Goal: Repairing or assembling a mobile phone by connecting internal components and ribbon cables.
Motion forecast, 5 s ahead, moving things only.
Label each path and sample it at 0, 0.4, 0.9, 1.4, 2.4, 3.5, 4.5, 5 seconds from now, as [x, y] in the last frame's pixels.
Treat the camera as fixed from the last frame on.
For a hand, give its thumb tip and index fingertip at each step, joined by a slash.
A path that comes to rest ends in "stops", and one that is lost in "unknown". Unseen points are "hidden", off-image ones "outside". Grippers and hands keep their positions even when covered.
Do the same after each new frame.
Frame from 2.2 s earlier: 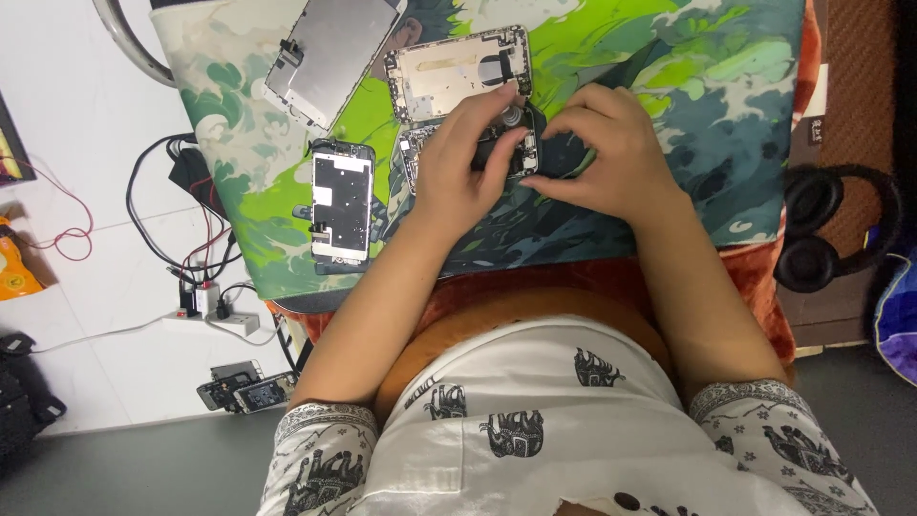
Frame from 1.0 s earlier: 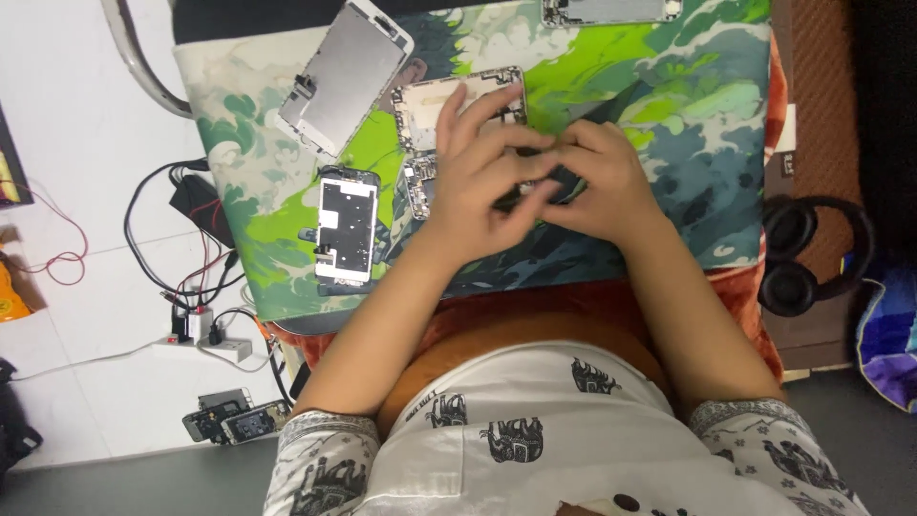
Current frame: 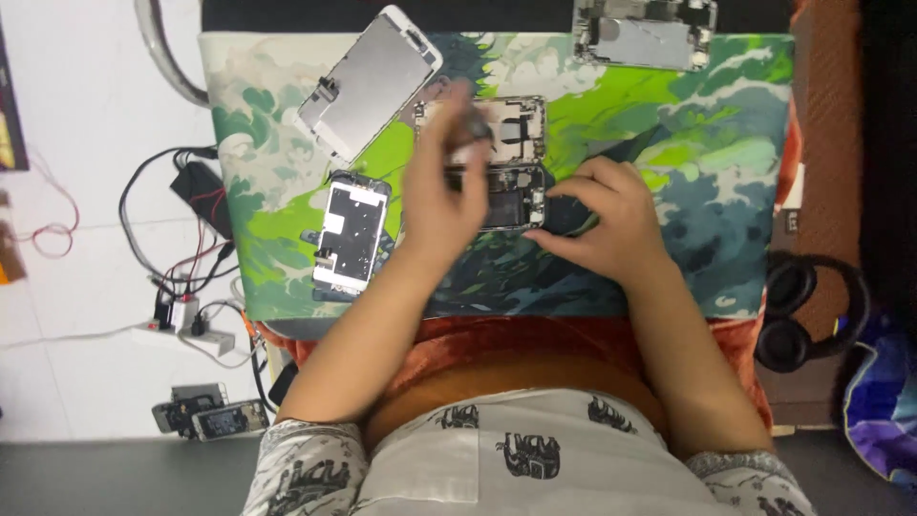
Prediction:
silver precision screwdriver: [476, 130] [422, 104] [418, 114] [461, 111] [449, 113] [464, 125] [481, 142] [530, 180]
left hand: [479, 145]/[464, 91] [429, 122]/[386, 74] [426, 127]/[385, 85] [470, 127]/[442, 87] [469, 128]/[420, 84] [481, 144]/[443, 100] [496, 161]/[466, 118] [540, 198]/[538, 158]
right hand: [526, 231]/[551, 196] [542, 239]/[554, 208] [588, 467]/[546, 438] [601, 214]/[604, 188] [492, 149]/[504, 138] [497, 149]/[504, 145] [563, 179]/[563, 160] [561, 170]/[566, 177]

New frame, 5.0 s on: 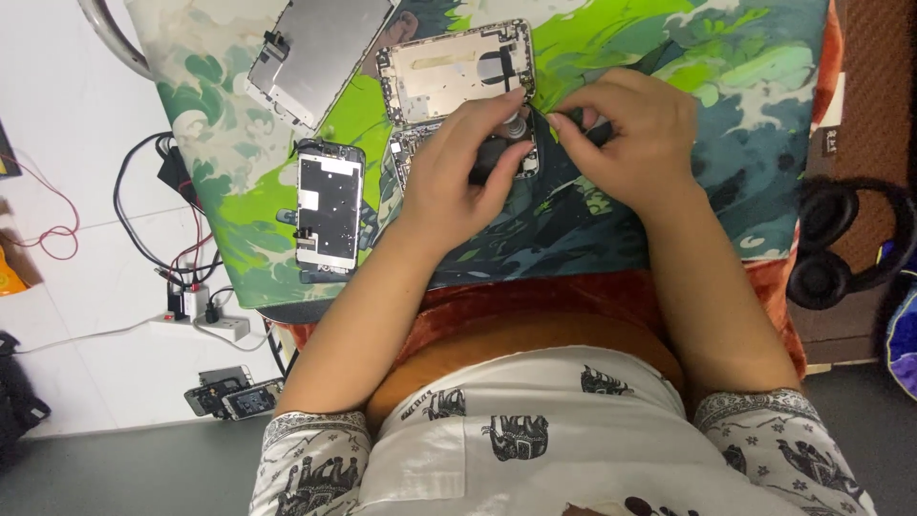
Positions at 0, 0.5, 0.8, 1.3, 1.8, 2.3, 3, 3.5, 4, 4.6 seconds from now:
silver precision screwdriver: [513, 126] [517, 124] hidden hidden hidden [448, 81] [452, 72] [497, 102] [509, 113] [368, 64]
left hand: [527, 147]/[519, 99] [527, 146]/[528, 98] [559, 152]/[555, 139] [546, 145]/[557, 158] [557, 158]/[551, 162] [461, 99]/[442, 47] [473, 94]/[428, 40] [509, 124]/[483, 73] [514, 130]/[502, 82] [390, 81]/[305, 36]
right hand: [552, 111]/[559, 118] [549, 110]/[561, 119] [555, 122]/[560, 113] [550, 116]/[561, 115] [550, 114]/[561, 114] [533, 116]/[557, 114] [519, 119]/[532, 108] [522, 119]/[528, 118] [523, 129]/[531, 125] [565, 106]/[579, 133]

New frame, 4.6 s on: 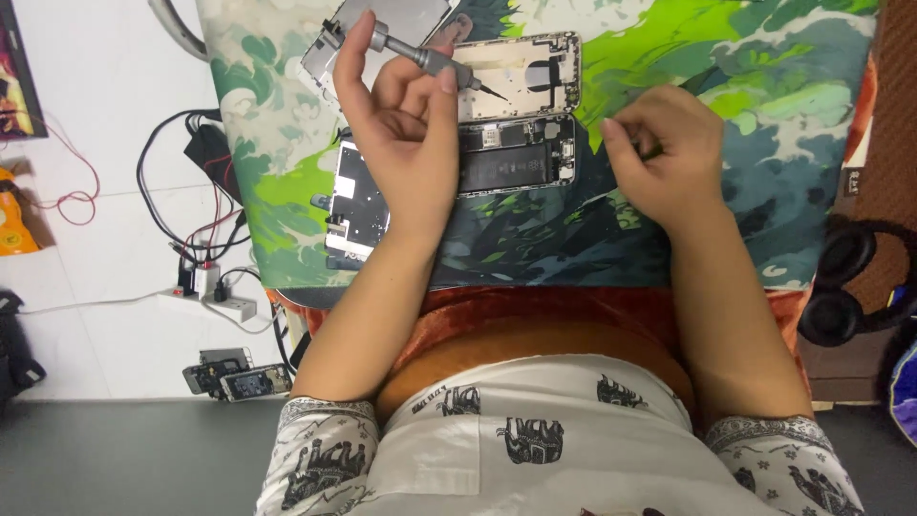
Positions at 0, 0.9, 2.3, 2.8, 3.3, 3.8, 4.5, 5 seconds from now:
silver precision screwdriver: [427, 59] [522, 108] [442, 74] [543, 128] [554, 141] [556, 142] [542, 132] [532, 124]
left hand: [445, 77]/[371, 25] [532, 131]/[520, 80] [448, 89]/[375, 42] [550, 151]/[545, 105] [558, 163]/[559, 118] [559, 161]/[562, 116] [582, 176]/[586, 148] [543, 148]/[528, 95]
right hand: [607, 119]/[617, 146] [568, 136]/[586, 135] [572, 132]/[585, 138] [599, 134]/[582, 124] [562, 175]/[579, 142] [563, 175]/[581, 149] [568, 168]/[585, 154] [563, 176]/[584, 157]

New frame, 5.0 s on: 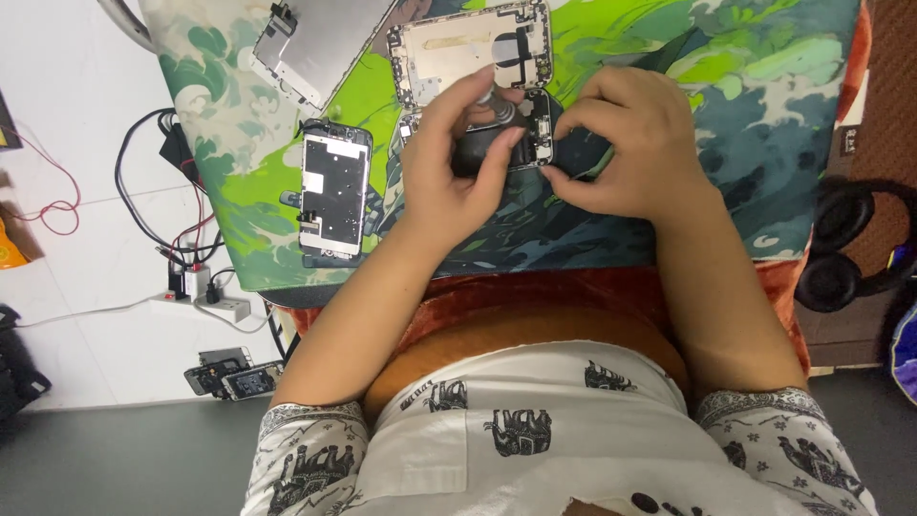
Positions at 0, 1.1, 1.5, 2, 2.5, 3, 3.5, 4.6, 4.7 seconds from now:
silver precision screwdriver: [497, 106] [432, 77] [477, 100] [488, 97] [495, 98] [497, 99] [497, 99] hidden hidden
left hand: [512, 130]/[490, 75] [430, 84]/[368, 33] [490, 114]/[464, 68] [498, 115]/[483, 69] [503, 116]/[491, 73] [503, 117]/[494, 76] [505, 117]/[495, 76] [542, 128]/[526, 132] [535, 116]/[521, 137]

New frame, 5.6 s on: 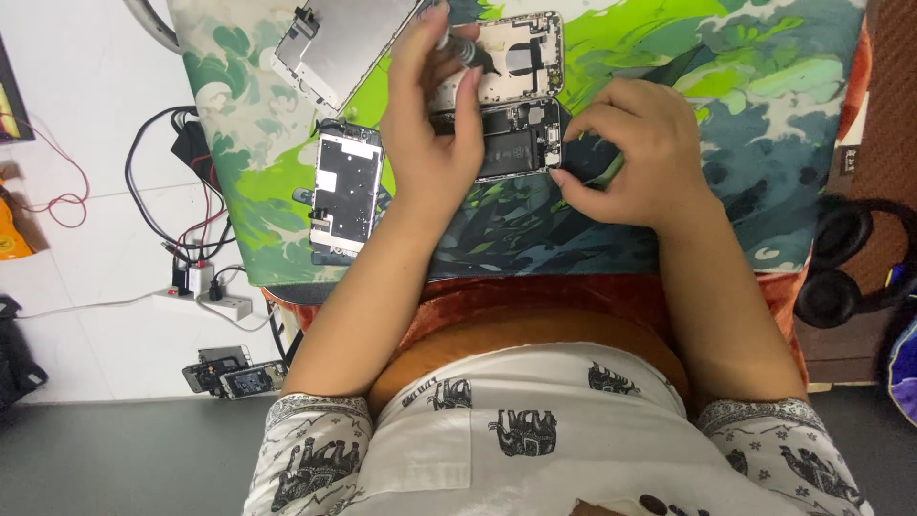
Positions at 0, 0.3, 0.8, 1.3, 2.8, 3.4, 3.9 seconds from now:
silver precision screwdriver: [466, 52] [473, 52] [516, 92] hidden [486, 83] [511, 97] hidden
left hand: [467, 70]/[444, 18] [473, 74]/[458, 25] [522, 112]/[497, 63] [535, 144]/[575, 121] [489, 100]/[480, 52] [500, 109]/[518, 72] [509, 108]/[533, 109]
right hand: [552, 165]/[570, 142] [554, 157]/[569, 136] [541, 116]/[549, 104] [554, 119]/[567, 132] [557, 141]/[568, 143] [534, 176]/[569, 142] [532, 181]/[570, 140]

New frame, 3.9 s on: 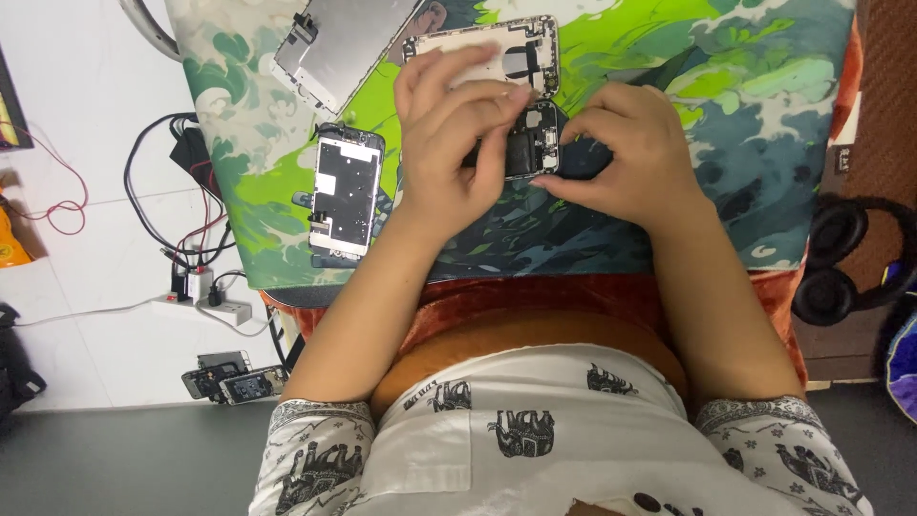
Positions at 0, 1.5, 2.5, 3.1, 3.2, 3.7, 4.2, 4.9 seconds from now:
silver precision screwdriver: hidden [422, 47] [514, 97] [526, 113] [524, 113] [537, 137] [535, 132] hidden
left hand: [504, 111]/[528, 112] [437, 68]/[389, 15] [530, 121]/[498, 67] [535, 133]/[523, 88] [534, 133]/[520, 86] [543, 157]/[546, 110] [542, 153]/[544, 104] [577, 163]/[574, 167]
right hand: [529, 183]/[566, 142] [534, 174]/[576, 148] [542, 117]/[549, 110] [546, 124]/[552, 125] [542, 133]/[550, 117] [543, 176]/[570, 137] [541, 166]/[566, 139] [550, 157]/[567, 142]

